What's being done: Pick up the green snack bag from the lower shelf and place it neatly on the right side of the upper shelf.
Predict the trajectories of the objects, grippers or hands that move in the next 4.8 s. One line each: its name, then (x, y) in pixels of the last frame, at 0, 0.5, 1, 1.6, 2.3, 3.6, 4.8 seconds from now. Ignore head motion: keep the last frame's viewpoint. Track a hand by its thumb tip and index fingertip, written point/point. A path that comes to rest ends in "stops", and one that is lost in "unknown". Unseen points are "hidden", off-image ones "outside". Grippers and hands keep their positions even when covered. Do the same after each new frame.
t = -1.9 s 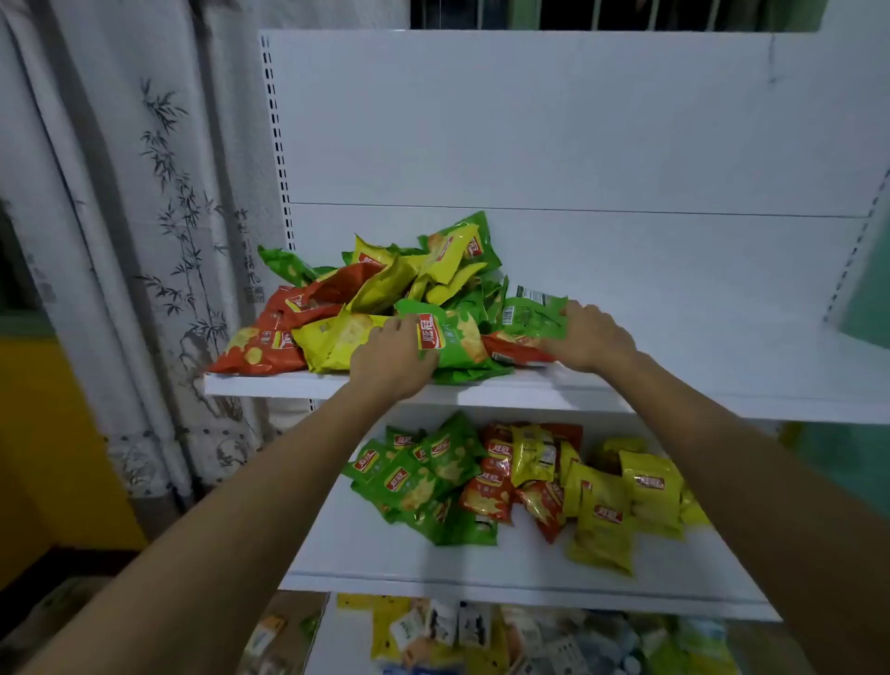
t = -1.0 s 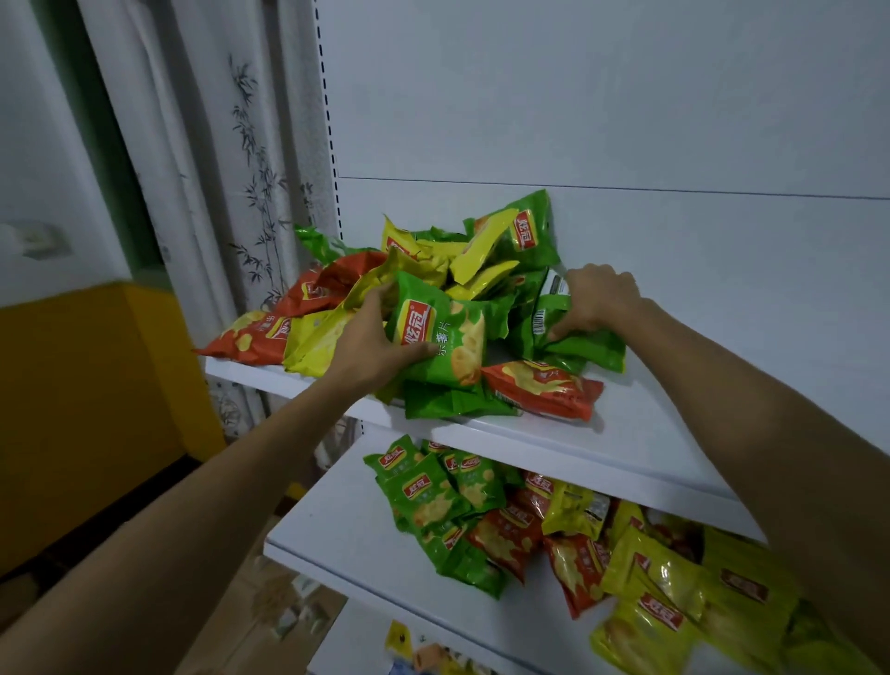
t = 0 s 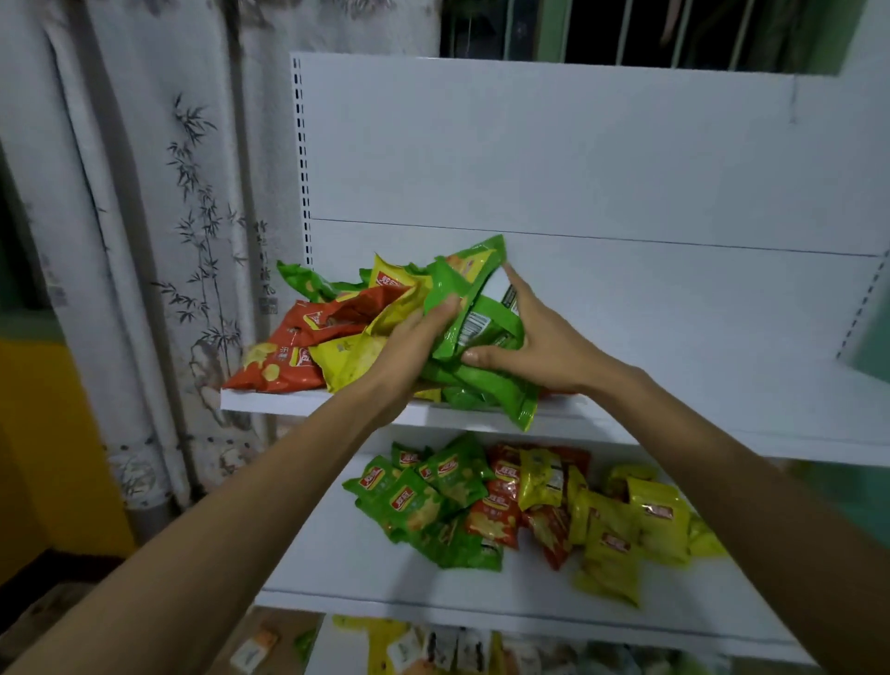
green snack bag: (459, 288) (544, 351) outside outside (817, 318) (746, 363) (746, 362)
green snack bag: (498, 341) (593, 404) outside outside outside (836, 352) outside
left hand: (464, 303)/(470, 306) (564, 398)/(526, 338) outside outside (864, 312)/(822, 305) (799, 363)/(772, 339) (710, 372)/(678, 333)
right hand: (459, 353)/(499, 259) (587, 416)/(622, 385) outside outside (889, 334)/outside (798, 354)/(786, 341) (709, 335)/(695, 306)

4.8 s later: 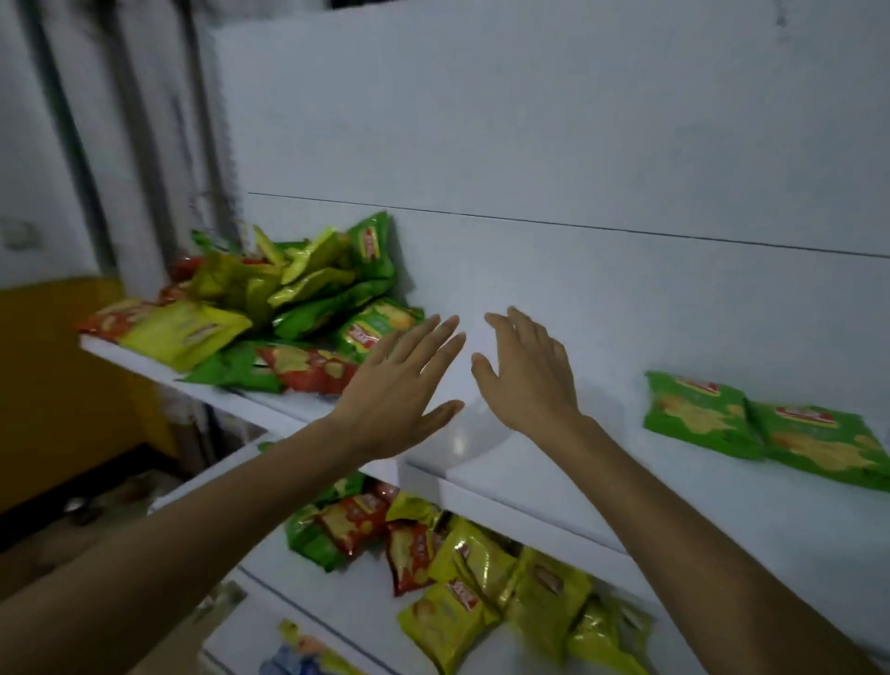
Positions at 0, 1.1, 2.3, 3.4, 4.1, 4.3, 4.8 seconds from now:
green snack bag: (236, 367) (236, 367) (288, 336) (292, 306) (266, 293) (257, 281) (196, 304)
green snack bag: (373, 328) (373, 328) (373, 328) (373, 343) (487, 318) (427, 275) (311, 390)
left hand: (459, 397)/(451, 340) (166, 393)/(168, 337) (251, 307)/(263, 295) (244, 313)/(268, 299) (227, 300)/(240, 295) (225, 286)/(236, 280) (129, 323)/(191, 337)
right hand: (477, 348)/(490, 307) (159, 349)/(175, 309) (257, 337)/(286, 319) (271, 298)/(292, 294) (425, 313)/(452, 318) (338, 283)/(369, 274) (186, 393)/(200, 355)

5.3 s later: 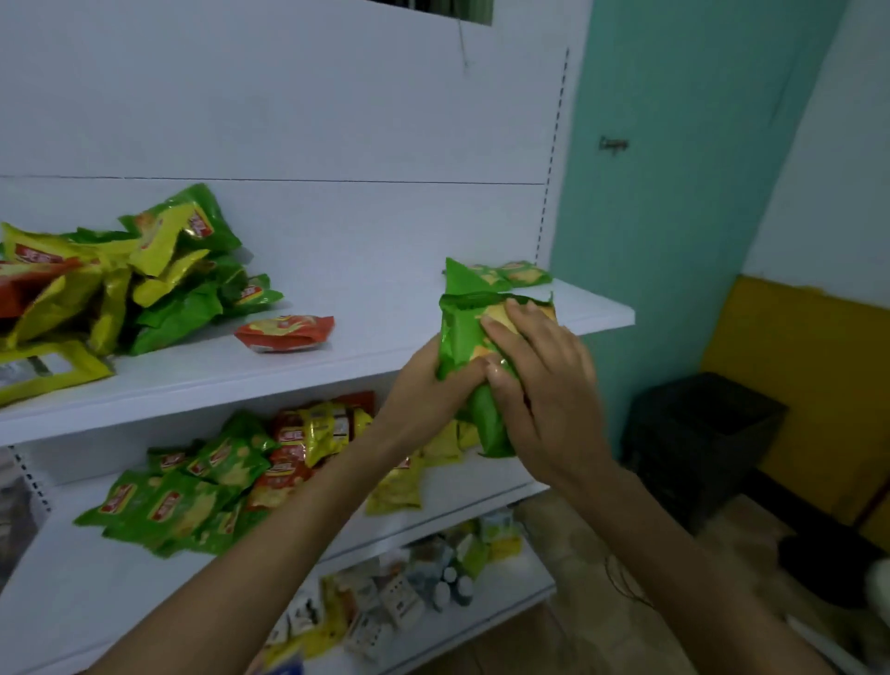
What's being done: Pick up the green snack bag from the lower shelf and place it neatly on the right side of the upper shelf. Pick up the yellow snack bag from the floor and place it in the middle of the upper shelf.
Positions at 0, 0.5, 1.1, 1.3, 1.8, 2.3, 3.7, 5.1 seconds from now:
green snack bag: (466, 285) (648, 354) (558, 248) (535, 255) (514, 239) (512, 220) (487, 262) hidden
green snack bag: (489, 365) (685, 364) (581, 274) (590, 252) (539, 245) (531, 228) (524, 258) hidden
left hand: (496, 354)/(496, 346) (631, 392)/(615, 334) (568, 275)/(556, 262) (525, 246)/(542, 254) (546, 262)/(536, 254) (534, 223)/(529, 222) (502, 267)/(483, 270) outside
right hand: (492, 355)/(484, 318) (654, 387)/(636, 385) (593, 273)/(594, 273) (589, 254)/(603, 238) (534, 269)/(536, 225) (524, 250)/(519, 217) (516, 265)/(504, 253) (346, 614)/(294, 579)

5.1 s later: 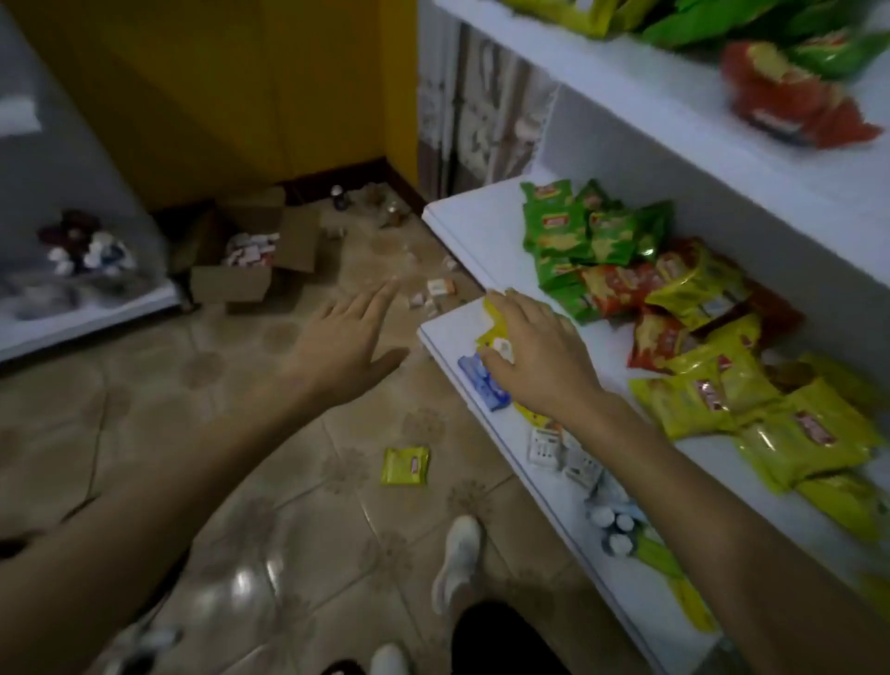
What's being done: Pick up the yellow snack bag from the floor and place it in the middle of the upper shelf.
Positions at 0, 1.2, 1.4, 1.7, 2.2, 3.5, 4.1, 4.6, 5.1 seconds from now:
yellow snack bag: (405, 465) (409, 475) (408, 476) (389, 445) (329, 299) outside outside outside outside
left hand: (409, 343)/(391, 272) (389, 469)/(371, 464) (399, 461)/(392, 468) (379, 434)/(378, 435) (307, 294)/(301, 289) (869, 91)/(878, 63) outside outside outside
right hand: (482, 341)/(493, 284) (416, 474)/(424, 477) (410, 470)/(413, 473) (396, 433)/(396, 433) (342, 270)/(347, 273) (889, 102)/outside outside outside outside

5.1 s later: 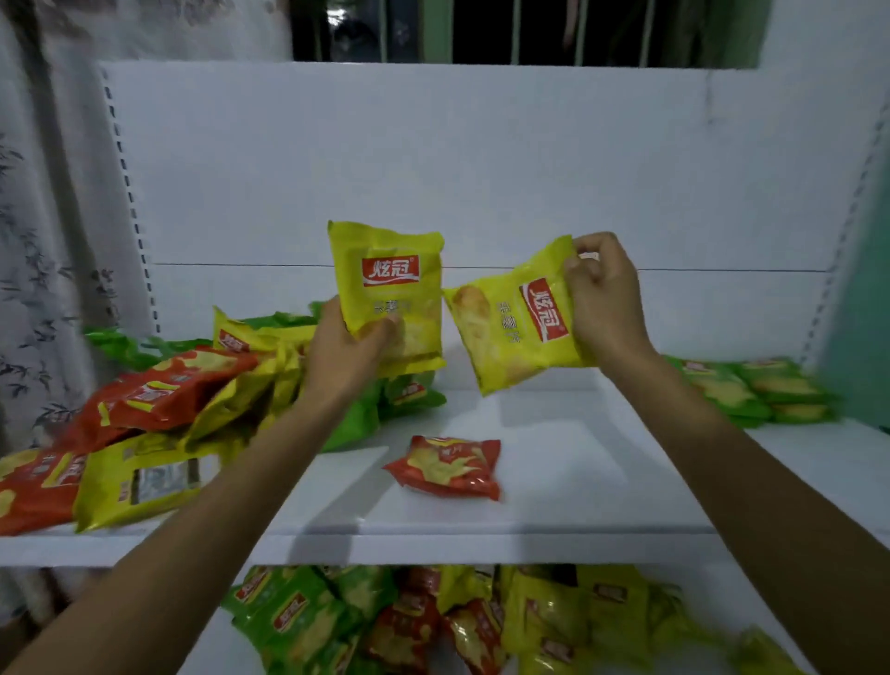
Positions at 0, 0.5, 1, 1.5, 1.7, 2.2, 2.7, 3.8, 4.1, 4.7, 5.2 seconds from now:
yellow snack bag: (389, 296) (717, 405) (696, 424) (524, 376) (495, 374) (480, 405) (498, 400) (485, 397) stops
yellow snack bag: (520, 317) (814, 427) (794, 436) (598, 385) (560, 366) (536, 394) (542, 395) (566, 402) stops
yellow snack bag: (234, 399) (234, 399) (234, 399) (234, 399) (234, 399) (234, 399) (234, 399) (234, 399) (234, 399) (261, 380) (269, 339)
yellow snack bag: (347, 374) (347, 374) (347, 374) (347, 374) (347, 374) (347, 374) (347, 374) (347, 374) (347, 374) (334, 355) (348, 307)
left hand: (396, 311)/(383, 295) (751, 397)/(744, 405) (763, 430)/(731, 431) (521, 356)/(508, 361) (492, 361)/(457, 337) (504, 403)/(482, 387) (515, 382)/(500, 360) (383, 448)/(380, 425) (328, 414)/(325, 393) (274, 402)/(248, 346) (277, 331)/(261, 350)
right hand: (573, 256)/(566, 252) (776, 321)/(751, 320) (713, 522)/(713, 399) (604, 411)/(583, 375) (574, 389)/(553, 360) (530, 395)/(523, 383) (532, 392)/(532, 386) (400, 441)/(393, 415) (345, 384)/(346, 367) (365, 342)/(333, 334) (400, 313)/(377, 292)

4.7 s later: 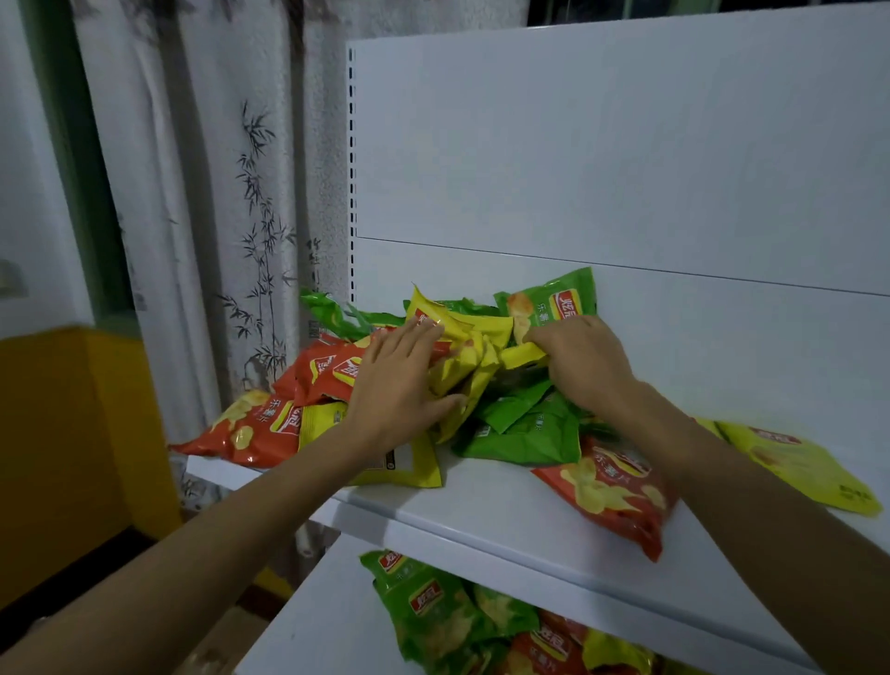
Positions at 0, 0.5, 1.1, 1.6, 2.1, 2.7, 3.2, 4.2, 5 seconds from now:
yellow snack bag: (448, 367) (466, 327) (786, 374) outside outside (842, 423) (817, 431) (886, 442) outside
yellow snack bag: (523, 355) (555, 304) (876, 385) outside outside outside outside outside outside
left hand: (463, 396)/(444, 331) (482, 321)/(459, 338) (797, 369)/(791, 343) outside outside (847, 398)/(802, 401) (863, 434)/(830, 407) (829, 445)/(809, 403) (577, 511)/(568, 485)
right hand: (563, 347)/(525, 331) (620, 321)/(593, 292) (867, 359)/(832, 350) outside outside outside (864, 459)/(845, 447) outside (647, 473)/(620, 430)

